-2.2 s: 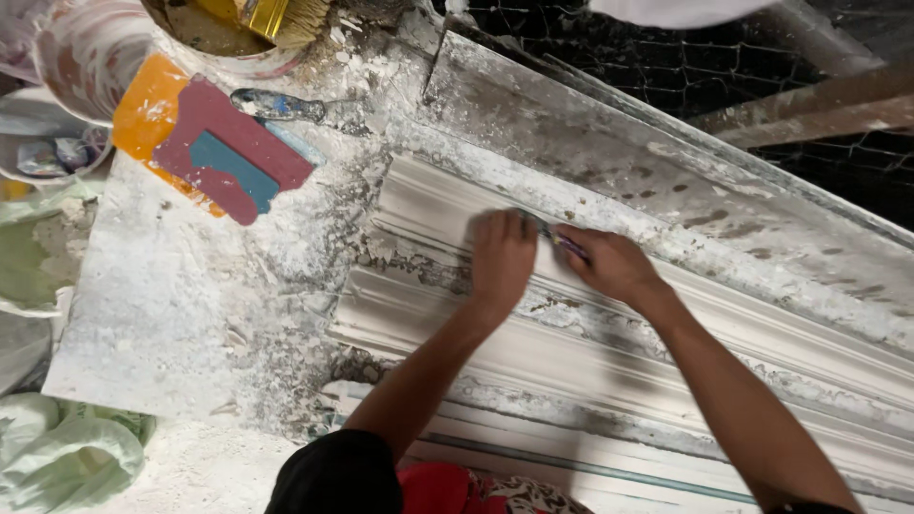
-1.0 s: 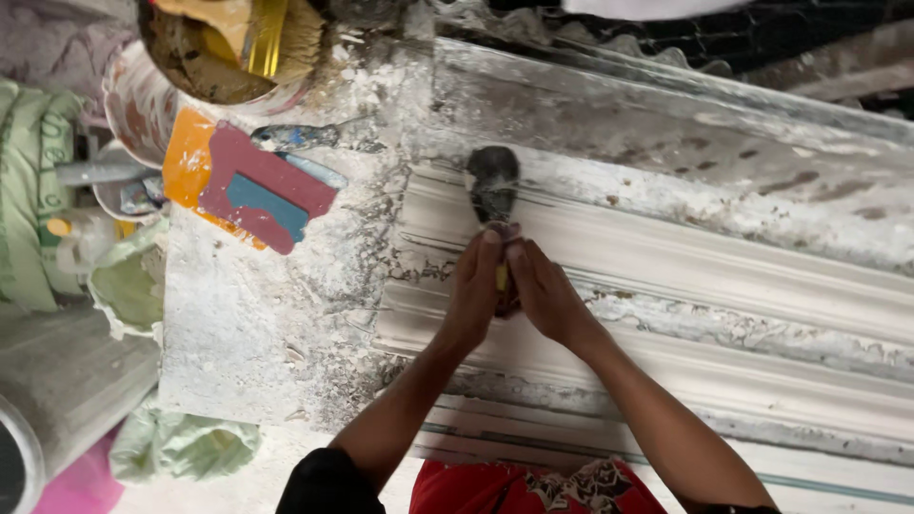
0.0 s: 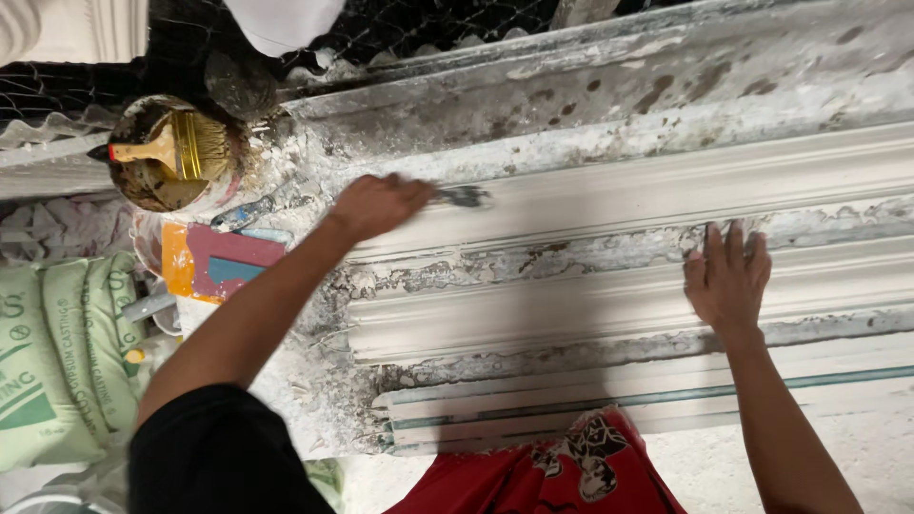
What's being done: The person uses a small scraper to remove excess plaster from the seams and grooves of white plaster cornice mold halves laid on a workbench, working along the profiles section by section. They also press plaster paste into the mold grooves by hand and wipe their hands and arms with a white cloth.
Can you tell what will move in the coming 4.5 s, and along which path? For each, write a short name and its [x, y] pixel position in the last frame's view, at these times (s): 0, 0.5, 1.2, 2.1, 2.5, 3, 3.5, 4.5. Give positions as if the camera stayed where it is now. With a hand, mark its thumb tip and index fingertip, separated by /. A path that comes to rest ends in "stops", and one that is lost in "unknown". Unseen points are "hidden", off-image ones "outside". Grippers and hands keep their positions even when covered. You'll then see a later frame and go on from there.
small metal scraper with purple and yellow handle: [438, 194] [435, 188] [542, 168] [736, 133] [717, 142] [793, 132] outside outside
left hand: [409, 199]/[431, 184] [402, 196]/[431, 178] [519, 170]/[535, 156] [705, 129]/[710, 116] [690, 149]/[711, 130] [765, 137]/[767, 131] outside outside
right hand: [692, 255]/[711, 226] [699, 238]/[725, 222] [693, 244]/[717, 219] [910, 204]/outside outside outside outside outside

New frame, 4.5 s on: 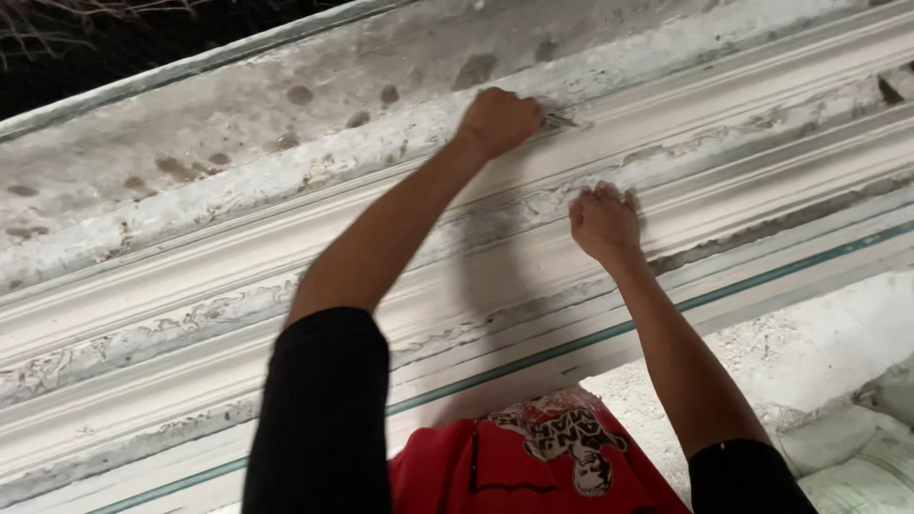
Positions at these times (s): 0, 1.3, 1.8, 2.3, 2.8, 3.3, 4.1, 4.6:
small metal scraper with purple and yellow handle: [544, 117] [862, 16] outside outside [768, 6] [798, 74] [494, 451] outside
left hand: [520, 124]/[521, 120] [841, 25]/[830, 28] outside [801, 2]/outside [737, 30]/[752, 8] [778, 110]/[774, 73] [517, 476]/[486, 466] outside
right hand: [571, 200]/[582, 192] [853, 151]/[849, 136] [871, 157]/[860, 146] [859, 153]/[848, 140] [875, 149]/[866, 132] [826, 186]/[825, 169] [561, 362]/[552, 342] [438, 457]/[439, 432]

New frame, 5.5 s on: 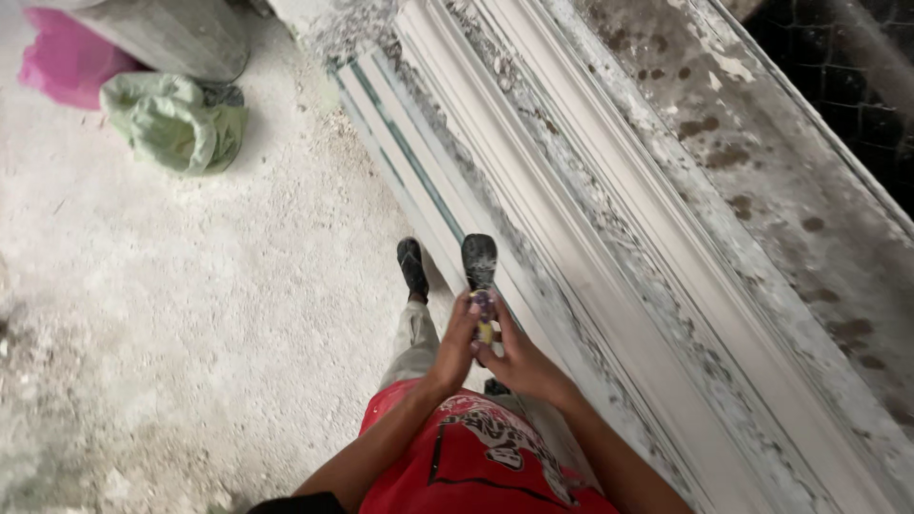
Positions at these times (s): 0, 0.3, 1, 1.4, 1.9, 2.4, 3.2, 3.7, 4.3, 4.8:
small metal scraper with purple and yellow handle: [483, 288] [495, 200] [497, 133] [501, 132] [489, 125] [454, 29] [382, 54] outside outside [370, 1]
left hand: [471, 309]/[478, 291] [474, 214]/[485, 208] [469, 129]/[483, 111] [481, 128]/[486, 122] [469, 126]/[473, 116] [429, 21]/outside [384, 54]/[391, 74] outside outside [367, 9]/[382, 3]
right hand: [480, 343]/[497, 290] [489, 226]/[510, 195] [491, 145]/[506, 141] [498, 140]/[508, 136] [486, 124]/[493, 116] [451, 43]/[470, 49] [429, 149]/[437, 150] [384, 100]/[391, 104] [390, 81]/[395, 85] [380, 77]/[385, 80]

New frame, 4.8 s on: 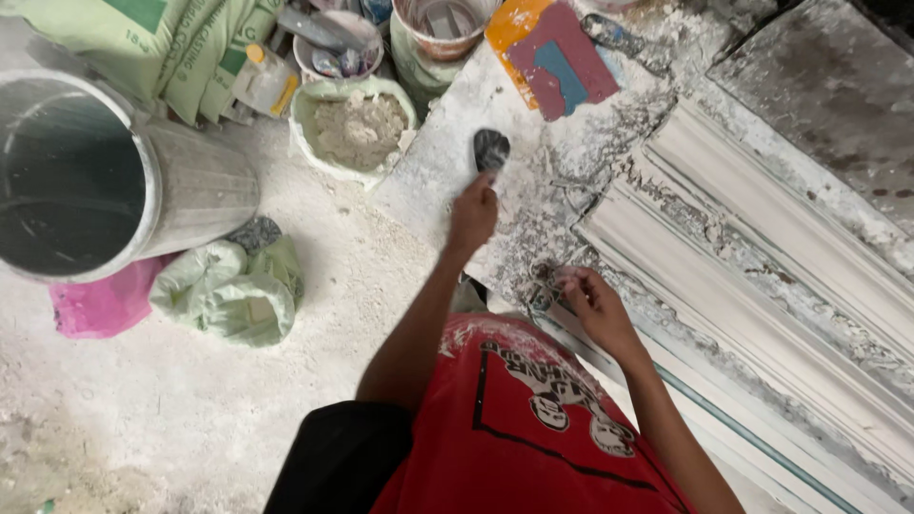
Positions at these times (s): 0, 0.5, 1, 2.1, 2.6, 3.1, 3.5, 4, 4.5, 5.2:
small metal scraper with purple and yellow handle: [487, 168] [350, 186] [519, 90] [671, 254] [674, 260] [757, 318] [829, 374] outside outside outside
left hand: [492, 182]/[498, 162] [345, 196]/[354, 188] [499, 120]/[496, 110] [646, 237]/[669, 242] [651, 257]/[667, 252] [741, 305]/[740, 306] [819, 358]/[825, 361] outside outside outside
right hand: [568, 280]/[559, 269] [559, 284]/[554, 269] [611, 321]/[609, 312] [749, 408]/[767, 403] [771, 413]/[803, 416] [780, 442]/[816, 447] [810, 471]/[843, 474] outside outside outside

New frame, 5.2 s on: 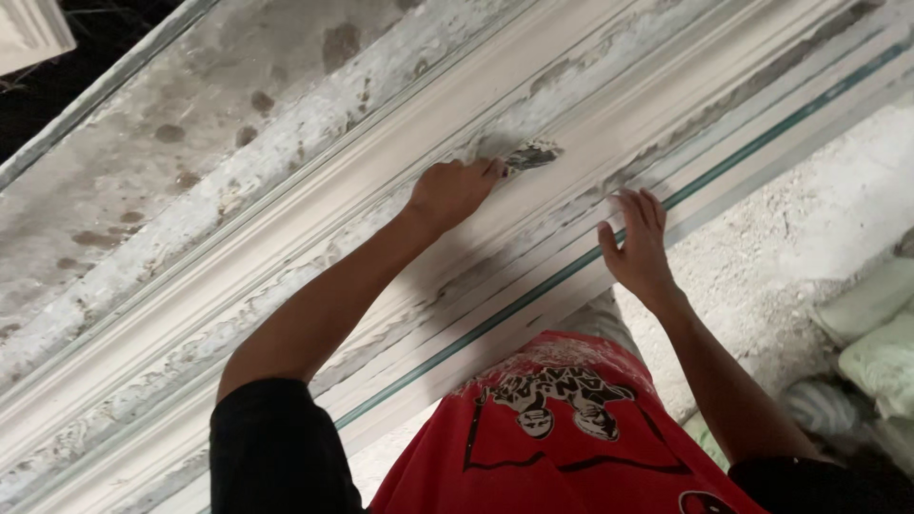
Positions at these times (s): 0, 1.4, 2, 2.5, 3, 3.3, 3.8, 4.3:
small metal scraper with purple and yellow handle: [516, 161] outside outside outside outside outside outside hidden
left hand: [482, 186]/[495, 164] outside outside outside outside outside outside outside
right hand: [601, 224]/[612, 196] [851, 52]/[870, 16] [804, 68]/[814, 36] [824, 85]/[819, 70] [823, 25]/[815, 10] outside [846, 25]/[833, 12] [844, 28]/[833, 14]

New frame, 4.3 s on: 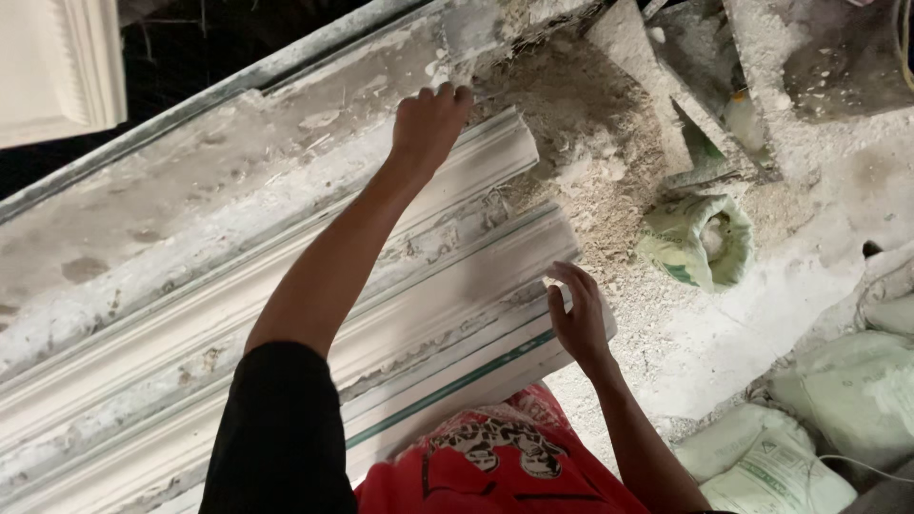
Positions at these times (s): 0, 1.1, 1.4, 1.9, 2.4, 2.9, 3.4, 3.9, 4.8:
left hand: [449, 115]/[460, 89] outside outside outside outside outside outside outside outside
right hand: [553, 288]/[549, 272] outside/[231, 494] outside outside outside outside outside outside outside

